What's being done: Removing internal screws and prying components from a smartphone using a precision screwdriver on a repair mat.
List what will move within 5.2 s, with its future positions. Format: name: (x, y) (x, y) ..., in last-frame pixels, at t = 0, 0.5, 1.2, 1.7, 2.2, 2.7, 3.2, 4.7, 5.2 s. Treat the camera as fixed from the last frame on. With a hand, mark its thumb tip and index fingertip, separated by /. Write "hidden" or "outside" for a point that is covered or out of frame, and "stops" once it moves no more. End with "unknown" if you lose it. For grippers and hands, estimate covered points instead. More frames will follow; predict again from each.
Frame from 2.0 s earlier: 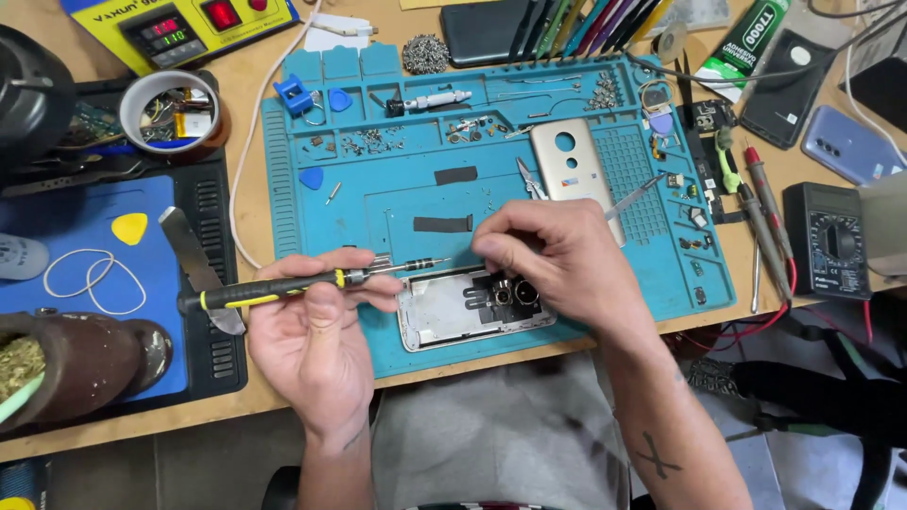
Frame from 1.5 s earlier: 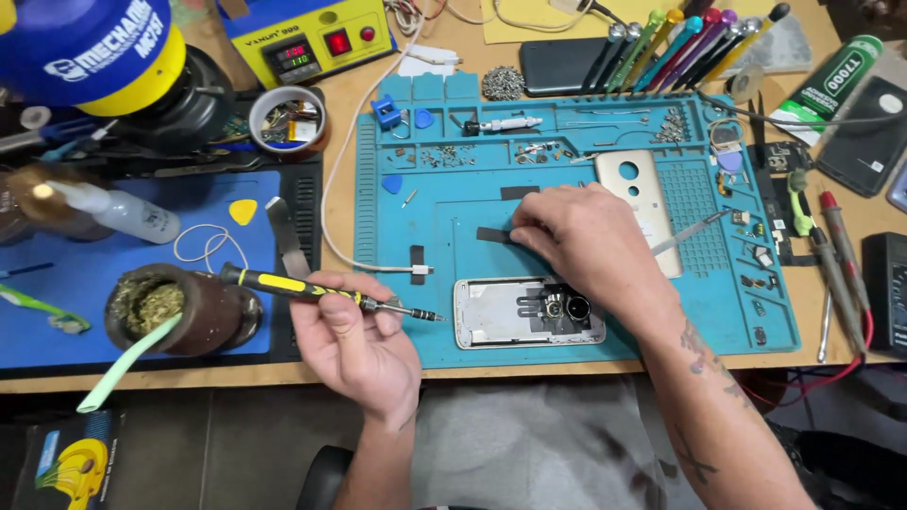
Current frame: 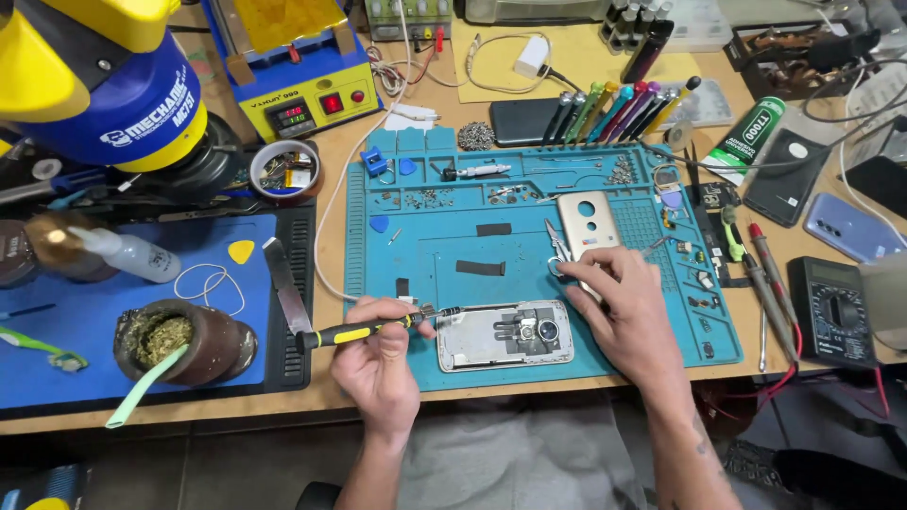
black and yellow precision screwdriver: (380, 327) (506, 322) (497, 307) (454, 293) (418, 290) (400, 296) (398, 298) (406, 279) (384, 315)
left hand: (393, 327)/(407, 319) (520, 338)/(529, 314) (513, 317)/(517, 289) (466, 297)/(475, 278) (420, 288)/(438, 269) (401, 292)/(420, 278) (400, 294)/(421, 279) (412, 288)/(417, 256) (386, 312)/(401, 299)
right hand: (568, 289)/(560, 269) (571, 281)/(559, 270) (573, 285)/(560, 268) (519, 285)/(510, 221) (501, 243)/(490, 240) (484, 195)/(488, 195) (470, 195)/(473, 185) (452, 202)/(451, 198) (519, 209)/(512, 199)

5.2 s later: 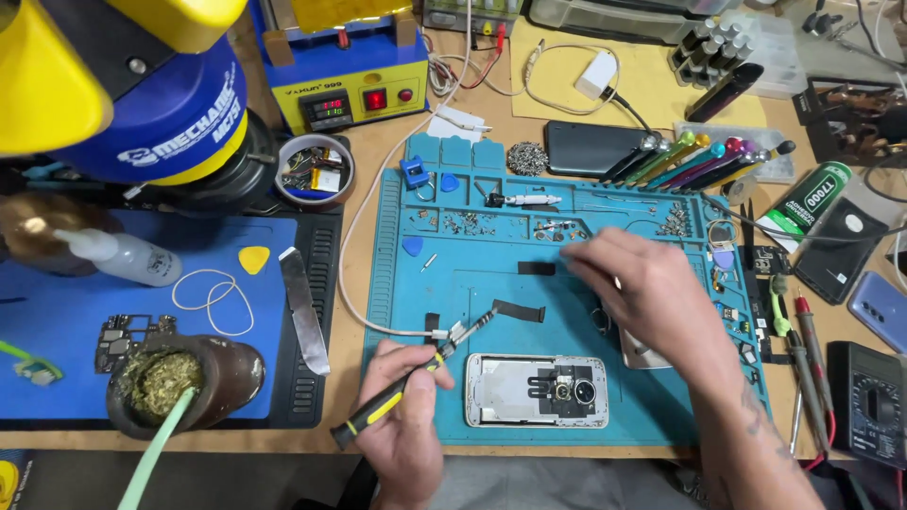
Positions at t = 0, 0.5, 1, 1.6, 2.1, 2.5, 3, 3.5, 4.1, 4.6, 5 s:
black and yellow precision screwdriver: (415, 377) (389, 398) (388, 390) (396, 376) (406, 389) (424, 378) (497, 363) hidden hidden hidden hidden
left hand: (419, 376)/(433, 357) (367, 389)/(405, 393) (410, 392)/(416, 379) (429, 377)/(437, 370) (448, 378)/(451, 367) (461, 369)/(461, 359) (507, 357)/(497, 365) (499, 356)/(517, 339) (507, 369)/(490, 362) (501, 369)/(482, 370) (499, 375)/(497, 359)
right hand: (571, 266)/(565, 254) (543, 447)/(577, 329) (541, 438)/(556, 354) (541, 428)/(534, 370) (543, 428)/(533, 376) (543, 425)/(534, 380) (570, 422)/(561, 339) (522, 355)/(482, 349) (536, 339)/(468, 360) (526, 349)/(475, 356) (514, 335)/(480, 347)

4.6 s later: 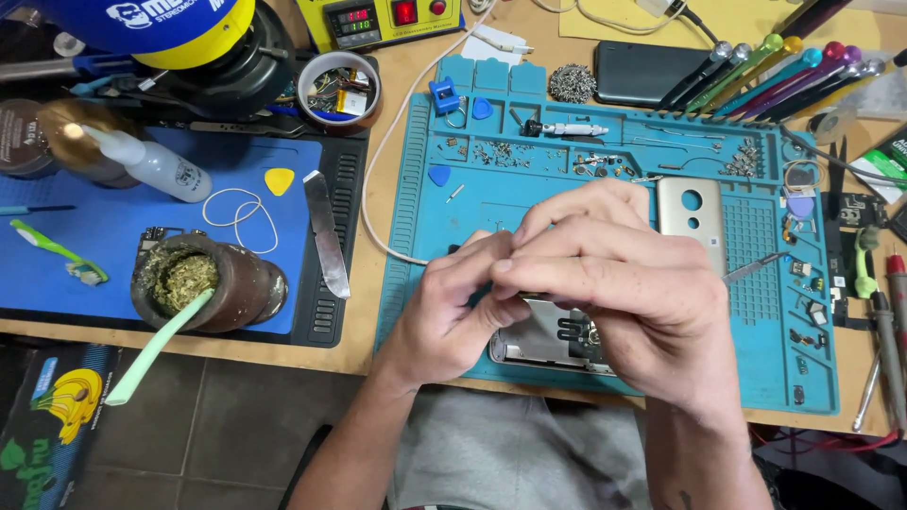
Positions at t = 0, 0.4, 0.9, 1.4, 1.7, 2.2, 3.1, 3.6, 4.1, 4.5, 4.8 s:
black and yellow precision screwdriver: hidden hidden hidden hidden (530, 295) (523, 283) (519, 280) (453, 270) (394, 307) (380, 305) (378, 308)
left hand: (526, 297)/(507, 303) (523, 300)/(524, 291) (520, 281)/(533, 280) (542, 295)/(516, 281) (538, 293)/(524, 275) (544, 301)/(529, 252) (518, 289)/(533, 264) (483, 283)/(472, 262) (416, 304)/(404, 296) (399, 300)/(387, 293) (401, 304)/(387, 296)
right hand: (555, 266)/(496, 273) (543, 256)/(503, 266) (551, 291)/(505, 280) (521, 325)/(502, 273) (532, 332)/(497, 271) (529, 282)/(499, 259) (549, 270)/(480, 252) (552, 256)/(527, 200) (500, 293)/(514, 293) (541, 221)/(555, 224) (574, 149)/(573, 154)

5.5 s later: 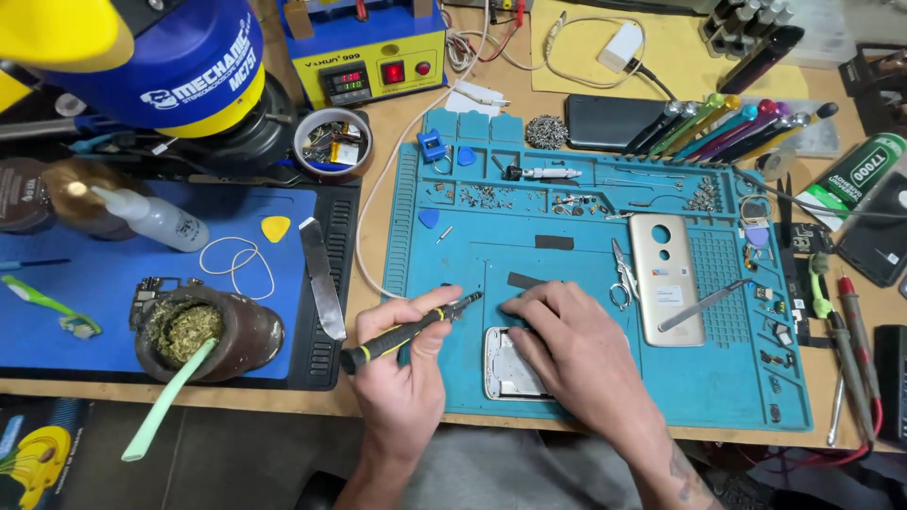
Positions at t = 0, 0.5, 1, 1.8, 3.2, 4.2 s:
black and yellow precision screwdriver: (410, 330) (423, 323) (414, 332) (420, 343) (441, 343) hidden
left hand: (437, 320)/(419, 320) (444, 310)/(432, 308) (420, 326)/(404, 324) (431, 341)/(415, 342) (471, 335)/(456, 327) (510, 325)/(516, 317)
right hand: (512, 330)/(508, 306) (511, 335)/(509, 309) (504, 347)/(504, 332) (510, 344)/(508, 340) (493, 364)/(503, 325) (470, 288)/(519, 332)

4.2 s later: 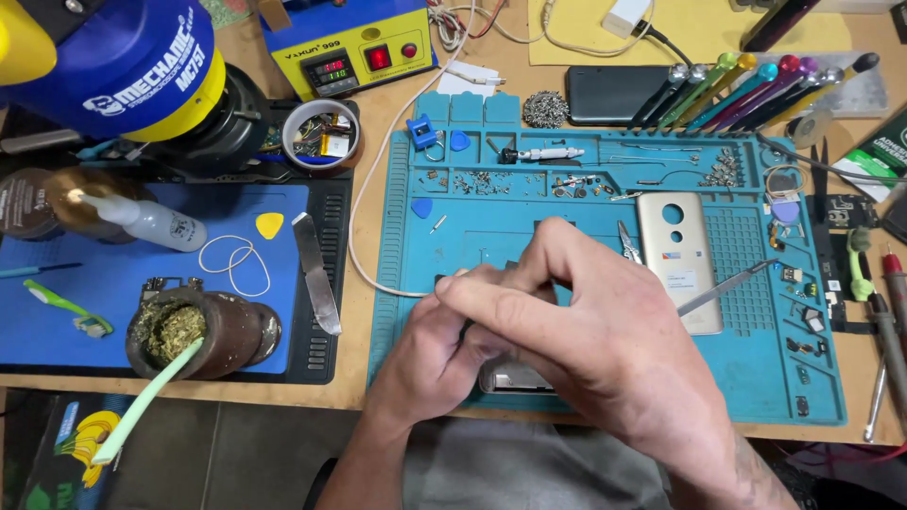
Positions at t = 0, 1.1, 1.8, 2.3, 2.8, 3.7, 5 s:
opened smartphone with exposed internals: (524, 378) (524, 378) (524, 378) (524, 378) (524, 378) (538, 358) (534, 374)
left hand: (496, 323)/(509, 312) (490, 313)/(501, 318) (485, 335)/(477, 270) (501, 318)/(482, 272) (487, 311)/(509, 297) (416, 387)/(422, 361) (499, 345)/(470, 349)
right hand: (457, 284)/(509, 329) (496, 289)/(424, 266) (461, 314)/(434, 276) (449, 326)/(433, 273) (468, 311)/(443, 266) (533, 378)/(541, 300) (461, 344)/(435, 324)

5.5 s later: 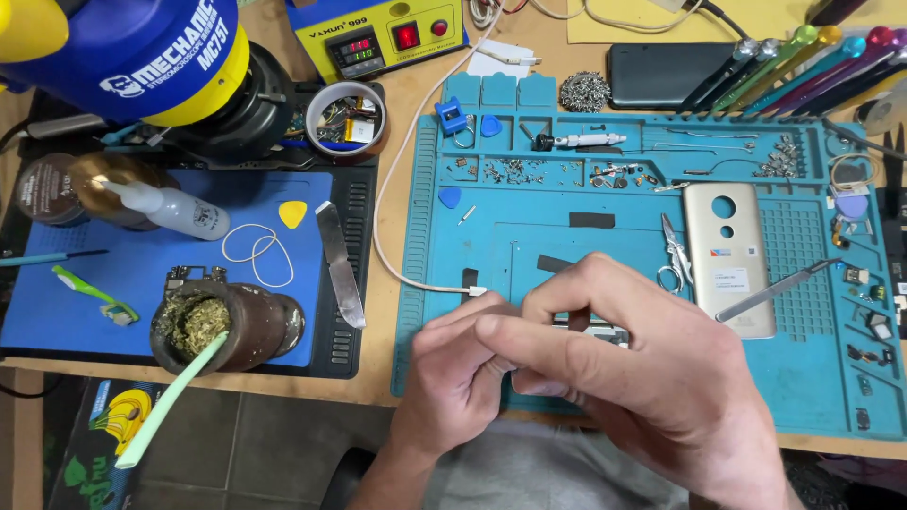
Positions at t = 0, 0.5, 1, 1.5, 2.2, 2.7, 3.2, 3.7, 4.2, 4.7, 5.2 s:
black and yellow precision screwdriver: hidden hidden hidden (560, 364) (549, 361) (552, 367) (441, 325) (410, 311) (429, 319) (456, 311) (433, 319)
left hand: (518, 330)/(504, 359) (517, 340)/(525, 365) (528, 345)/(515, 362) (563, 370)/(550, 304) (559, 375)/(562, 349) (554, 363)/(508, 346) (472, 341)/(457, 317) (434, 312)/(425, 300) (448, 309)/(447, 303) (476, 299)/(476, 294) (438, 311)/(442, 312)
right hand: (505, 344)/(520, 349) (594, 348)/(498, 381) (604, 356)/(502, 368) (565, 377)/(508, 326) (564, 370)/(513, 334) (565, 410)/(501, 341) (578, 325)/(558, 274) (574, 268)/(576, 261) (584, 182)/(584, 165) (568, 310)/(565, 274) (532, 277)/(525, 272)

